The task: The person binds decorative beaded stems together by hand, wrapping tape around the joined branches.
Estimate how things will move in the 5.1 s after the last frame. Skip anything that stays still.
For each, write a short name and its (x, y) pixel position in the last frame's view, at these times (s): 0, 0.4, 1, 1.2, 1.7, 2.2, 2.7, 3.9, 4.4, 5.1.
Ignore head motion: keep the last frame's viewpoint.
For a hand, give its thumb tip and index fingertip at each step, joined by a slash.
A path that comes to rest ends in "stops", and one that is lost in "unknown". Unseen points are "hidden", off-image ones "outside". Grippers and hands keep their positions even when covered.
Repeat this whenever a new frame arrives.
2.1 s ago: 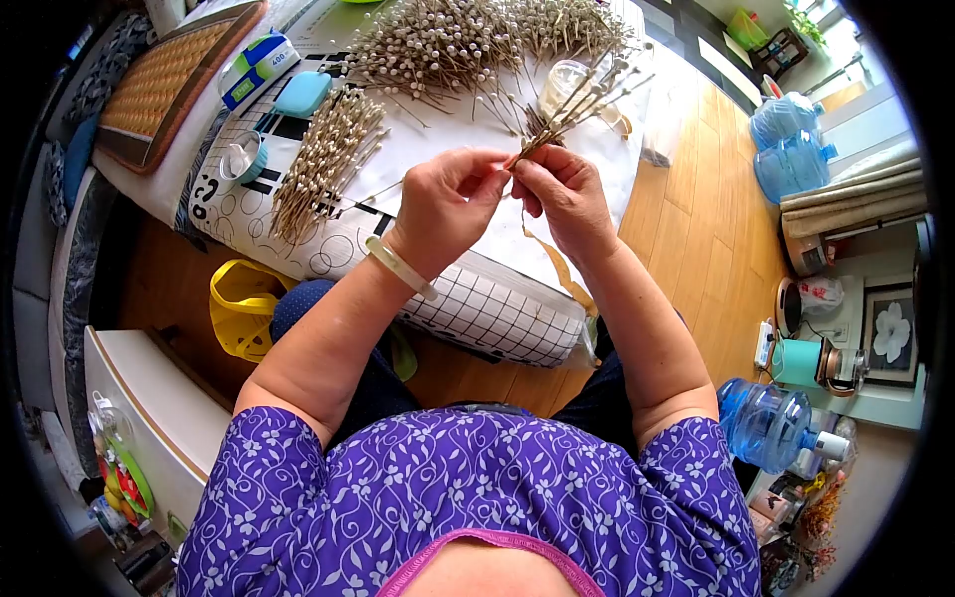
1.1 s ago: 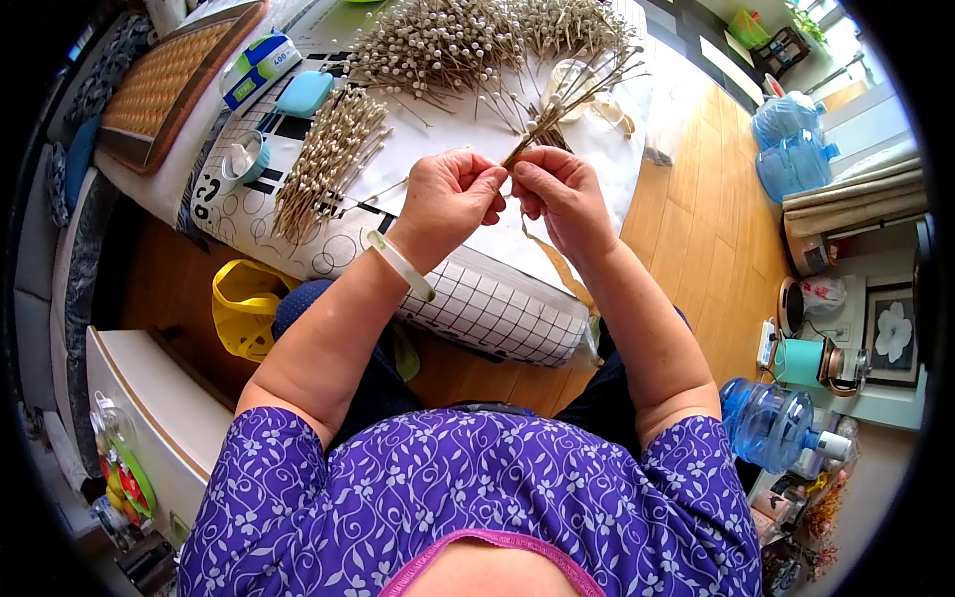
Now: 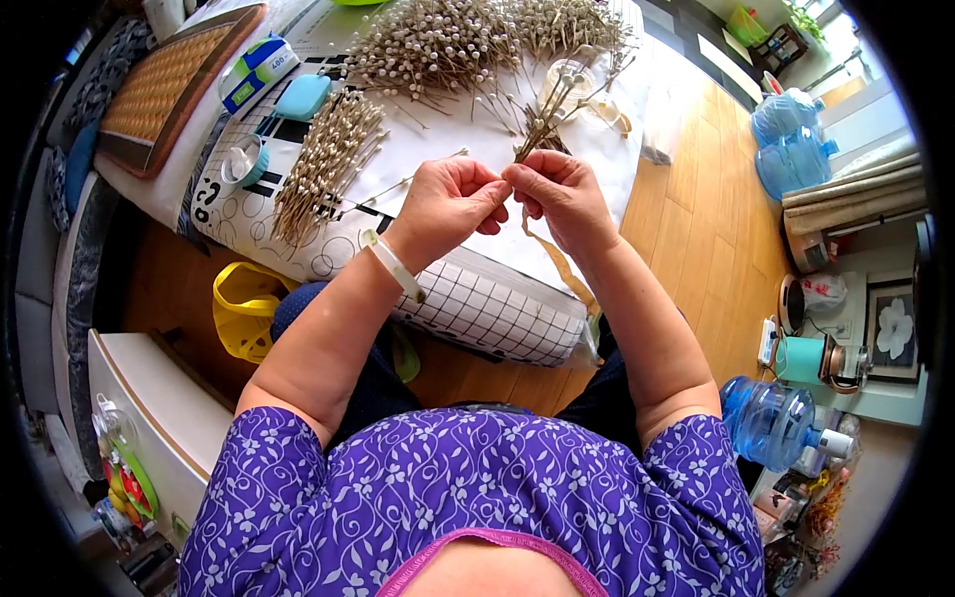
branched bunch of beaded stems: (545, 115) (535, 114) (530, 118) (529, 121) (526, 120) (524, 120) (514, 117) (499, 131) (522, 132) (504, 115)
long strip of tan tape: (557, 260) (555, 260) (559, 260) (561, 261) (564, 260) (567, 256) (571, 264) (581, 287) (580, 271) hidden
left hand: (507, 184)/(507, 192) (501, 185)/(502, 195) (508, 194)/(504, 203) (505, 190)/(503, 198) (514, 195)/(508, 203) (497, 191)/(504, 198) (512, 194)/(513, 196) (512, 183)/(513, 183) (521, 197)/(518, 201) (522, 191)/(527, 192)
right hand: (514, 171)/(514, 179) (509, 171)/(508, 181) (508, 176)/(504, 182) (514, 175)/(510, 185) (510, 177)/(509, 180) (517, 177)/(512, 182) (509, 179)/(508, 183) (508, 204)/(506, 197) (531, 234)/(522, 209) (507, 207)/(506, 210)

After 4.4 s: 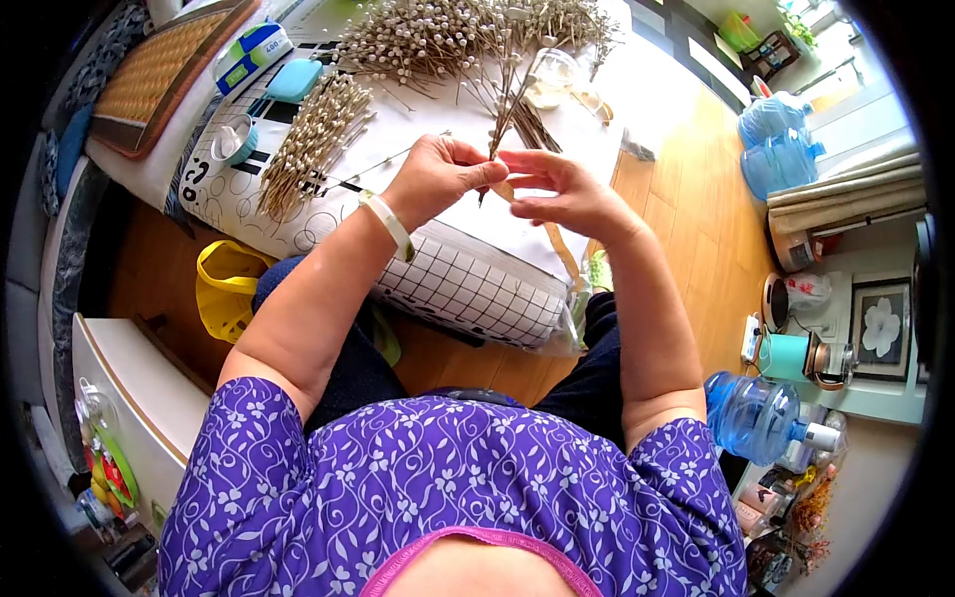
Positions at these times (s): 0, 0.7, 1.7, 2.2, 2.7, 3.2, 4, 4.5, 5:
branched bunch of beaded stems: (503, 109) (486, 93) (482, 94) (475, 103) (478, 97) (469, 97) (484, 100) (483, 94) (498, 99)
left hand: (500, 171)/(498, 175) (502, 163)/(507, 167) (488, 161)/(486, 164) (489, 158)/(488, 163) (489, 154)/(490, 157) (491, 159)/(489, 161) (490, 165)/(481, 169) (491, 159)/(491, 165) (490, 166)/(492, 168)
right hand: (510, 205)/(502, 184) (487, 181)/(486, 185) (487, 179)/(486, 184) (485, 185)/(482, 190) (491, 184)/(488, 192) (489, 187)/(485, 196) (480, 194)/(475, 199) (486, 181)/(479, 185) (493, 176)/(494, 186)

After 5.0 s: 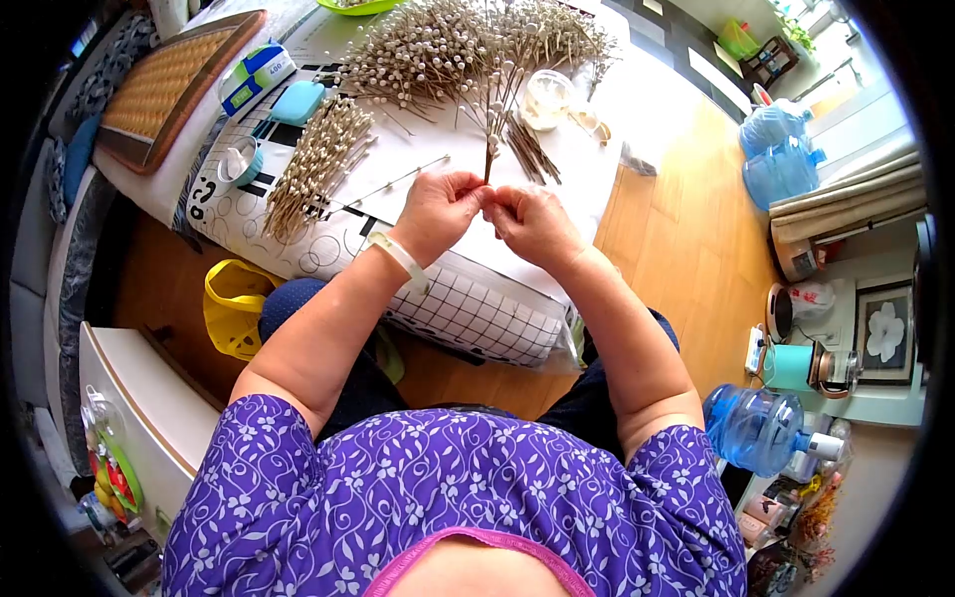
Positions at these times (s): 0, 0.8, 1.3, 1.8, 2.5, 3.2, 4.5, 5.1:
branched bunch of beaded stems: (494, 125) (469, 129) (495, 120) (465, 103) (433, 104) (434, 108) (433, 101) (433, 100)
long strip of tan tape: hidden (536, 242) (551, 250) hidden hidden hidden (605, 139) (597, 129)
thin glue stick: hidden hidden hidden hidden (494, 184) (488, 181) hidden (547, 56)
left hand: (487, 192)/(489, 193) (480, 177)/(486, 186) (505, 196)/(509, 203) (490, 171)/(490, 181) (473, 150)/(477, 160) stops
right hand: (490, 202)/(491, 212) (523, 175)/(519, 198) (498, 170)/(493, 183) (585, 115)/(592, 117) (518, 203)/(512, 192) (509, 198)/(502, 191) (566, 73)/(566, 74) (564, 64)/(562, 64)

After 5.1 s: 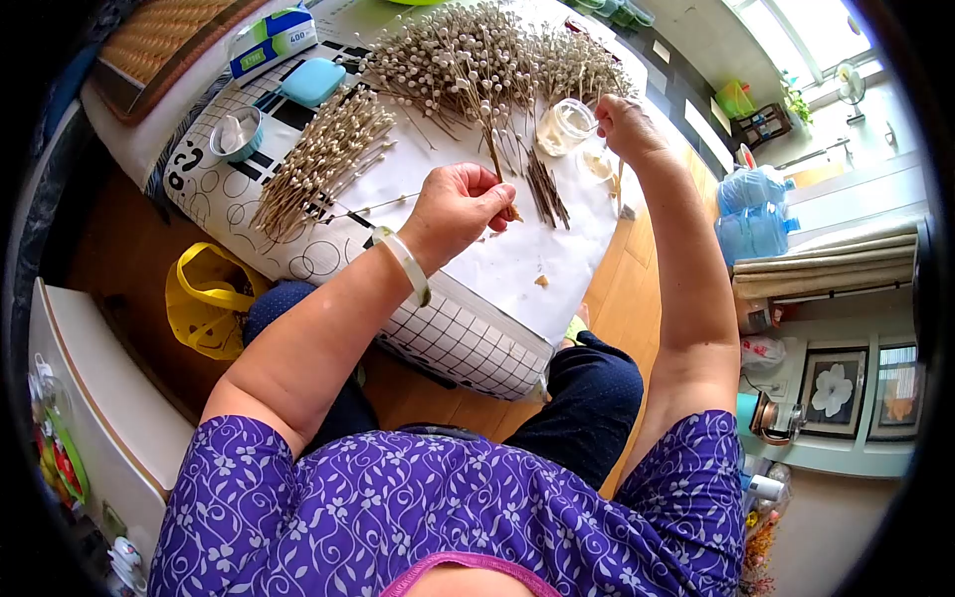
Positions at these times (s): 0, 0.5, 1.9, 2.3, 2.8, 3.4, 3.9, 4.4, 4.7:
branched bunch of beaded stems: (486, 127) (487, 127) (471, 128) (472, 127) (483, 128) (506, 129) (559, 181) (578, 183) (573, 181)
thin glue stick: (589, 103) (588, 144) (523, 210) (523, 213) (644, 174) (615, 171) hidden hidden hidden
left hand: (516, 189)/(510, 198) (515, 190)/(510, 198) (505, 175)/(504, 188) (505, 176)/(505, 188) (513, 183)/(510, 195) (526, 203)/(517, 209) (540, 255)/(535, 256) (547, 267)/(548, 276) (545, 261)/(544, 270)
right hand: (604, 115)/(601, 114) (596, 137)/(596, 136) (540, 225)/(555, 239) (541, 227)/(556, 244) (653, 182)/(652, 193) (626, 181)/(619, 188) (542, 225)/(540, 237) (567, 218)/(550, 229) (555, 217)/(544, 230)

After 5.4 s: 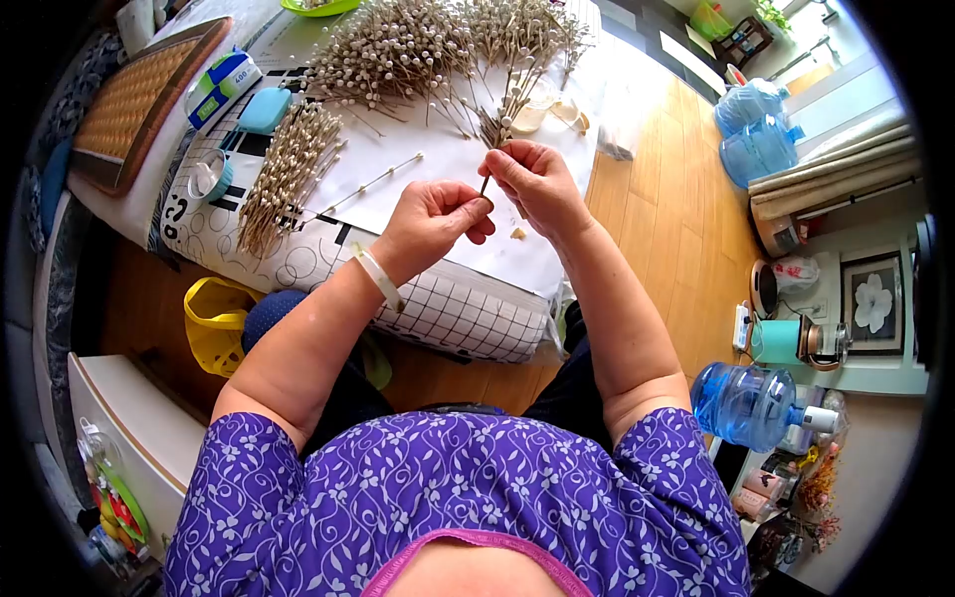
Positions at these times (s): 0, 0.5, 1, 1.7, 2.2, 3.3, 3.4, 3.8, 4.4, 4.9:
branched bunch of beaded stems: (504, 118) (498, 112) (490, 99) (577, 42) hidden hidden hidden hidden hidden hidden
left hand: (486, 205)/(492, 213) (480, 190)/(490, 207) (479, 192)/(479, 206) (496, 221)/(497, 233) (487, 222)/(487, 229) (315, 204)/(308, 201) (309, 201)/(301, 197) (294, 207)/(288, 203) (292, 206)/(290, 201) (284, 183)/(282, 183)
right hand: (492, 156)/(485, 174) (484, 156)/(474, 168) (475, 165)/(470, 184) (564, 85)/(558, 95) (580, 99)/(572, 111) (443, 206)/(445, 213) (443, 210)/(445, 217) (448, 215)/(451, 220) (456, 218)/(458, 222) (456, 217)/(459, 222)

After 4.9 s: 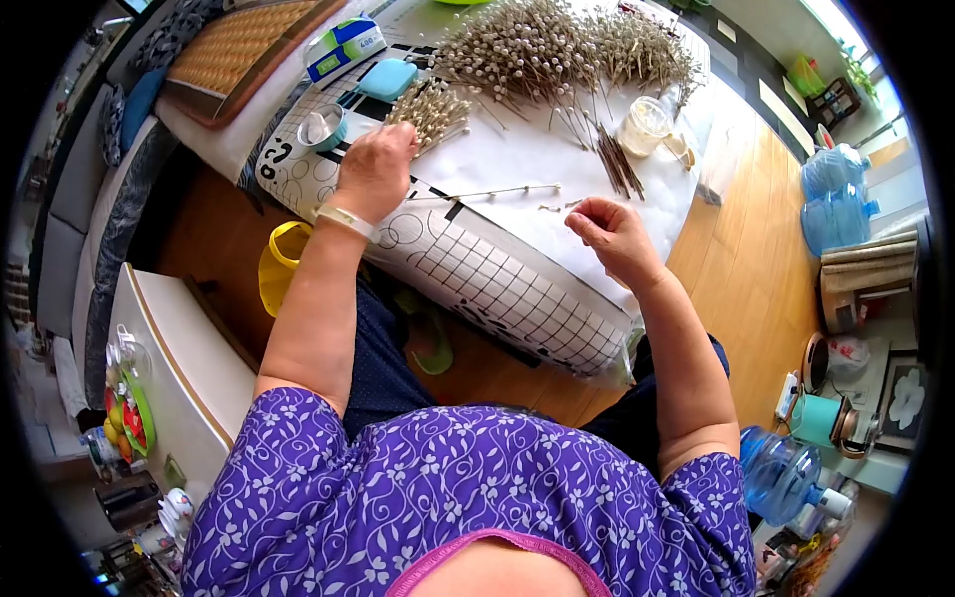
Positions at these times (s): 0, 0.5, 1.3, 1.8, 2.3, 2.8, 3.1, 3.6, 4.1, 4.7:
single beaded stem: (491, 193) (491, 193) (563, 208) (629, 176) (630, 187) (624, 185) (622, 182) (626, 180) (628, 154) (647, 153)
single beaded stem: (422, 125) (542, 202) (544, 174) (629, 172) (632, 183) (624, 184) (621, 180) (626, 178) (626, 151) (641, 150)
left hand: (410, 149)/(407, 148) (509, 197)/(511, 193) (517, 208)/(519, 214) (558, 224)/(558, 230) (567, 239)/(565, 243) (567, 214)/(576, 219) (571, 216)/(579, 231) (575, 239)/(575, 245) (569, 228)/(571, 231) (572, 231)/(574, 236)
right hand: (570, 220)/(571, 226) (558, 210)/(553, 210) (606, 179)/(600, 187) (648, 162)/(638, 171) (642, 169)/(632, 176) (639, 164)/(630, 173) (637, 163)/(630, 174) (636, 164)/(631, 173) (648, 127)/(627, 134) (550, 95)/(564, 100)

